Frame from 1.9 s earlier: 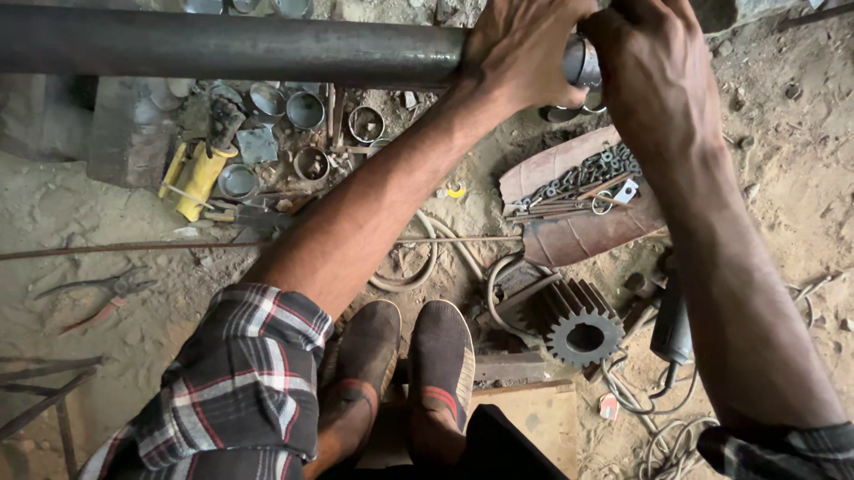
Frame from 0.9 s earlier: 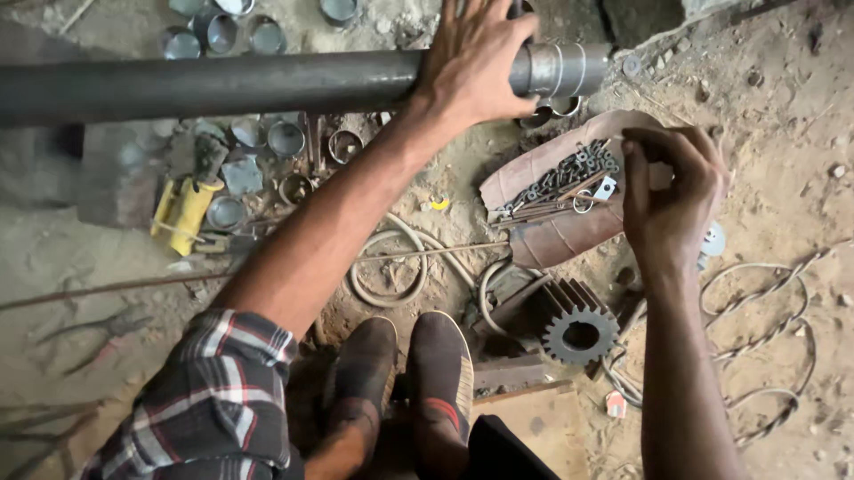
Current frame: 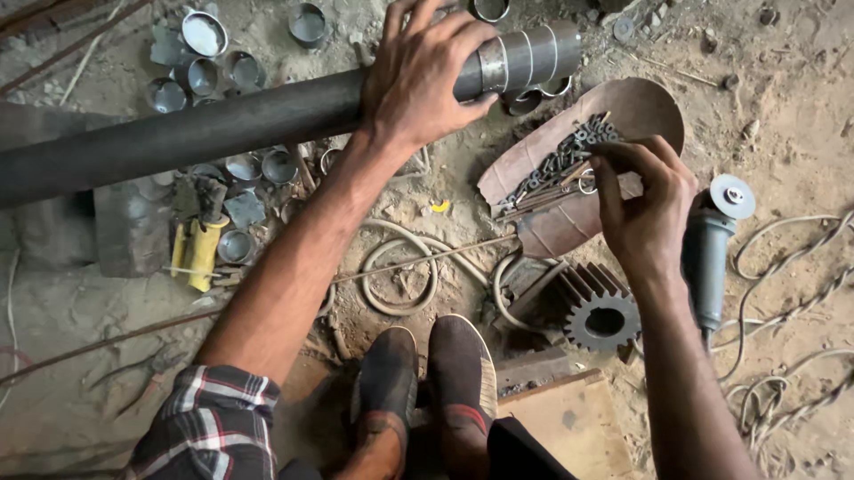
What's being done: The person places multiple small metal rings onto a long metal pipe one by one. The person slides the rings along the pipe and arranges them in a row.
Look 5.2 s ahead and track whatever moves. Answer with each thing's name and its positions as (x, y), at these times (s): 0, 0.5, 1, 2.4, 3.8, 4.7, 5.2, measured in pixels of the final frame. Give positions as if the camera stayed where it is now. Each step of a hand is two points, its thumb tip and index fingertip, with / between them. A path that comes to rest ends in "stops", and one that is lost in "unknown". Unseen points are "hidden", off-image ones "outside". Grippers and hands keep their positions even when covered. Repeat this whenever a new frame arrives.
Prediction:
long dark metal pipe: (288, 113) (290, 110) (293, 107) (279, 108) (262, 104) (269, 103) (260, 106)
small metal ring: (492, 65) (495, 63) (496, 61) (501, 57) (503, 45) stops
small thin chalk stick: (587, 153) (574, 160) (571, 157) (582, 112) hidden hidden hidden
left hand: (491, 100)/(486, 33) (492, 99)/(488, 29) (496, 94)/(491, 22) (496, 101)/(486, 20) (506, 95)/(488, 5) (499, 95)/(486, 6) (439, 106)/(427, 1)
right hand: (600, 160)/(595, 145) (585, 163)/(582, 148) (584, 163)/(582, 149) (589, 133)/(589, 110) (519, 123)/(521, 93) (515, 132)/(508, 58) (519, 135)/(505, 63)

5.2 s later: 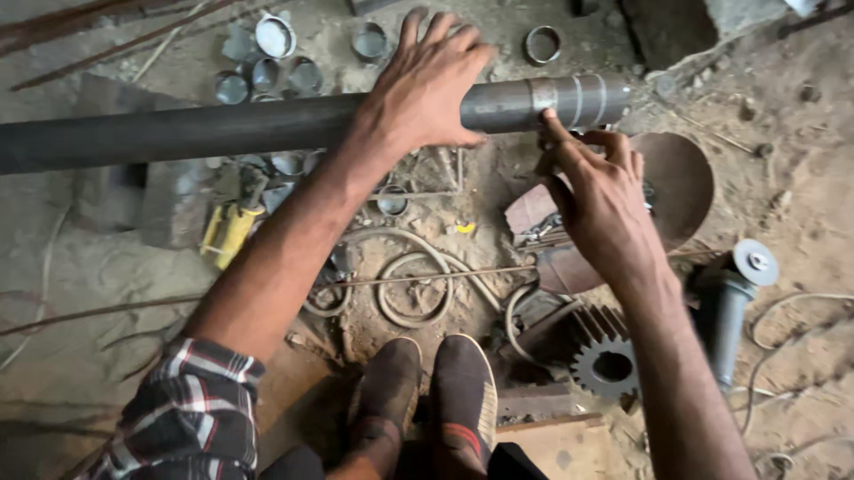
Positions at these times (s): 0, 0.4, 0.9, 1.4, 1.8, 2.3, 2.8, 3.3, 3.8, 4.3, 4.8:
long dark metal pipe: (315, 124) (308, 123) (319, 124) (324, 124) (326, 124) (325, 123) (329, 121) (335, 121) (330, 121) stops
small thin chalk stick: hidden hidden hidden hidden hidden hidden (618, 158) (617, 149) (582, 153) (580, 135) (578, 117)
left hand: (478, 147)/(482, 55) (475, 147)/(469, 79) (468, 129)/(471, 77) (551, 132)/(542, 73) (548, 128)/(541, 80) (547, 131)/(542, 75) (547, 129)/(544, 73) (544, 131)/(540, 73) stops
right hand: (551, 186)/(547, 120) (547, 183)/(543, 128) (540, 193)/(539, 186) (538, 199)/(537, 185) (537, 196)/(539, 184) (553, 194)/(558, 181) (612, 167)/(624, 149) (628, 154)/(629, 140) (588, 157)/(600, 107) (571, 161)/(578, 106) (587, 111)/(584, 108)

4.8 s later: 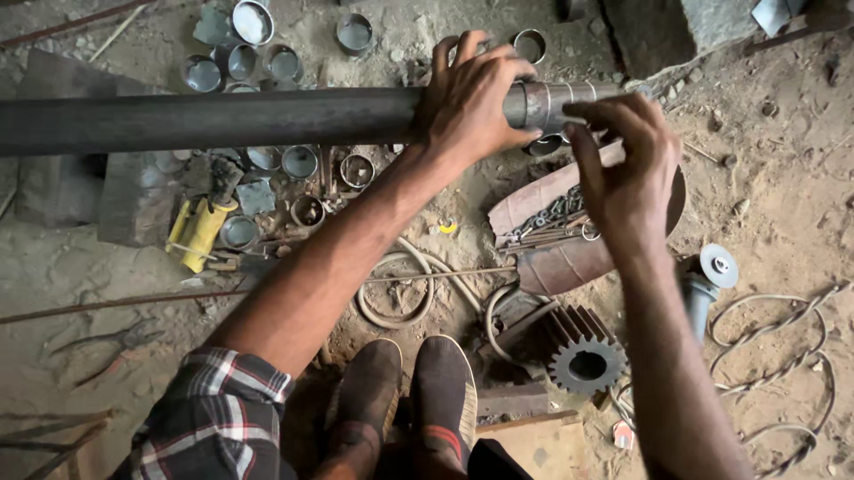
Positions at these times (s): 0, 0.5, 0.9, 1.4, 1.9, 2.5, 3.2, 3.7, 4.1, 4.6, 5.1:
small thin chalk stick: (567, 124) (538, 61) hidden hidden hidden (574, 95) hidden hidden (559, 146) (573, 65) (543, 73)
left hand: (533, 141)/(524, 71) (539, 138)/(513, 53) (538, 138)/(508, 57) (541, 137)/(513, 53) (545, 133)/(517, 52) (540, 132)/(520, 58) (479, 140)/(465, 90) (508, 156)/(518, 54) (520, 148)/(525, 66) stops
right hand: (576, 118)/(573, 115) (545, 60)/(540, 52) (544, 69)/(537, 61) (551, 70)/(533, 61) (560, 64)/(531, 60) (580, 96)/(577, 81) (541, 146)/(544, 95) (527, 181)/(542, 125) (563, 146)/(563, 130) (583, 66)/(573, 69) (554, 64)/(556, 66)

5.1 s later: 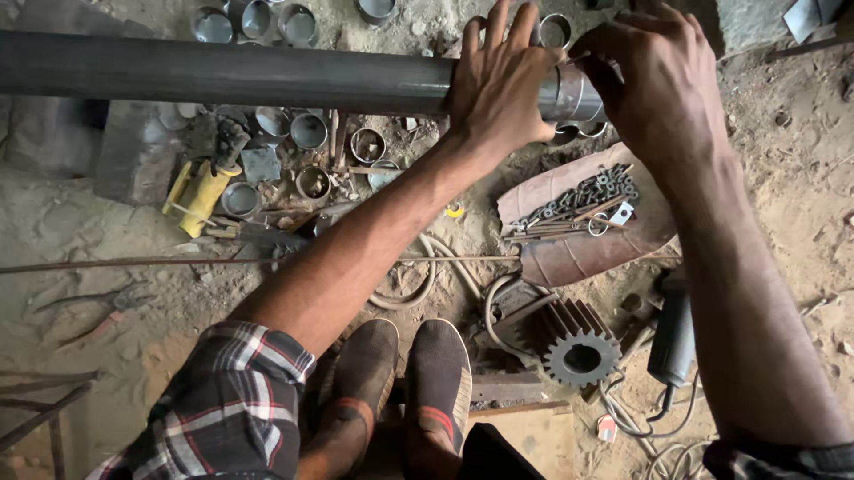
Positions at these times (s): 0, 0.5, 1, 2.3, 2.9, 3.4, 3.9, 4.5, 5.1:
long dark metal pipe: (320, 79) (319, 78) (319, 78) (385, 90) (526, 87) (385, 79) (326, 73) (333, 74) (335, 74)
small metal ring: (570, 92) (571, 93) (570, 97) hidden (547, 91) (556, 89) (564, 87) stops
small thin chalk stick: (574, 60) hidden hidden hidden hidden hidden (620, 130) (619, 132) (549, 162)
left hand: (542, 134)/(547, 49) (546, 132)/(528, 67) (545, 128)/(547, 51) (470, 134)/(482, 91) (526, 130)/(548, 62) (554, 127)/(574, 46) (543, 133)/(555, 41) (544, 134)/(559, 44) (540, 123)/(562, 47)
right hand: (587, 52)/(587, 54) (576, 59)/(577, 55) (576, 68)/(576, 70) (552, 205)/(565, 132) (537, 198)/(540, 163) (561, 187)/(553, 157) (624, 129)/(629, 119) (623, 138)/(625, 125) (558, 174)/(581, 94)

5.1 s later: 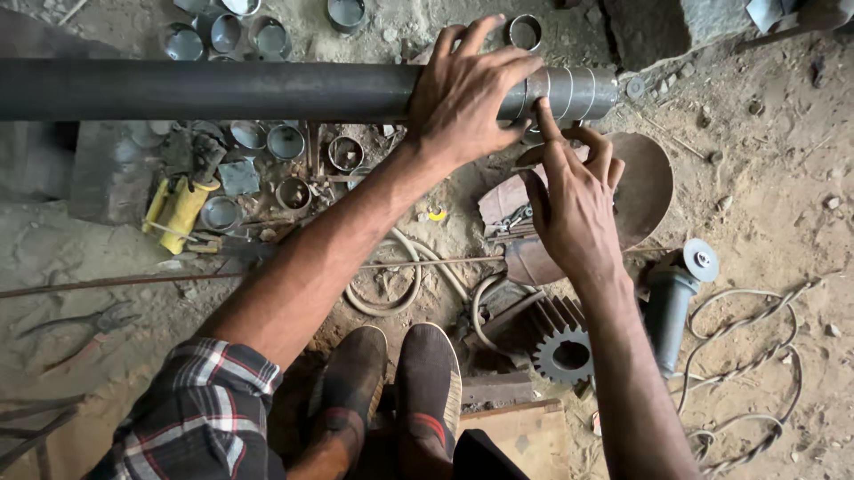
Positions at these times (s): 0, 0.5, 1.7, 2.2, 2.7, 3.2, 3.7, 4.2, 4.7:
long dark metal pipe: (308, 92) (305, 93) (292, 90) (301, 89) (307, 90) (302, 91) (298, 93) (291, 92) (298, 92)
small thin chalk stick: (523, 168) (556, 138) hidden (593, 105) (590, 180) (570, 131) (547, 75) (526, 69) (534, 81)
left hand: (515, 130)/(530, 55) (519, 135)/(530, 58) (527, 130)/(522, 54) (523, 137)/(523, 32) (471, 109)/(480, 50) (536, 130)/(535, 34) (524, 126)/(529, 53) stops
right hand: (533, 179)/(549, 100) (557, 135)/(560, 127) (547, 69)/(548, 72) (602, 110)/(597, 107) (593, 188)/(594, 190) (618, 126)/(630, 139) (568, 75)/(563, 71) (539, 61)/(541, 56) (547, 74)/(542, 76)

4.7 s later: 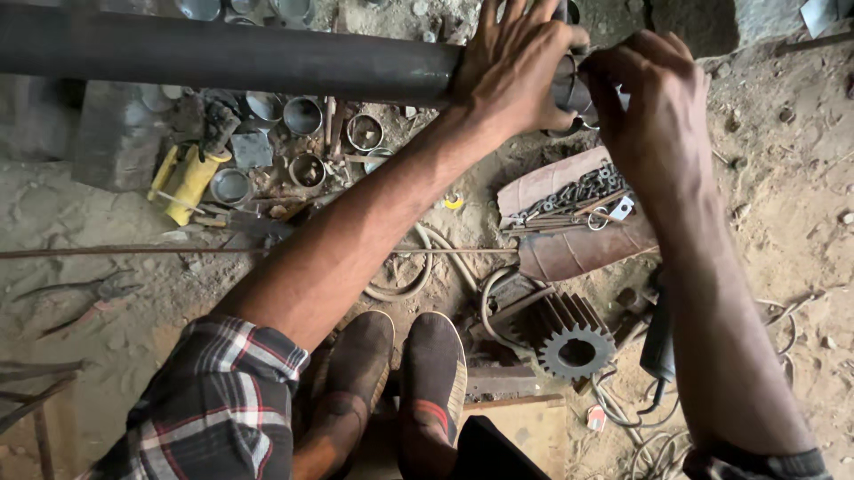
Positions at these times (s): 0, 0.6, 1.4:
small thin chalk stick: (580, 72) (628, 155) (624, 81)
left hand: (563, 119)/(574, 35) (519, 124)/(518, 36) (565, 118)/(575, 42)
right hand: (595, 66)/(589, 68) (645, 160)/(645, 160) (648, 82)/(640, 80)

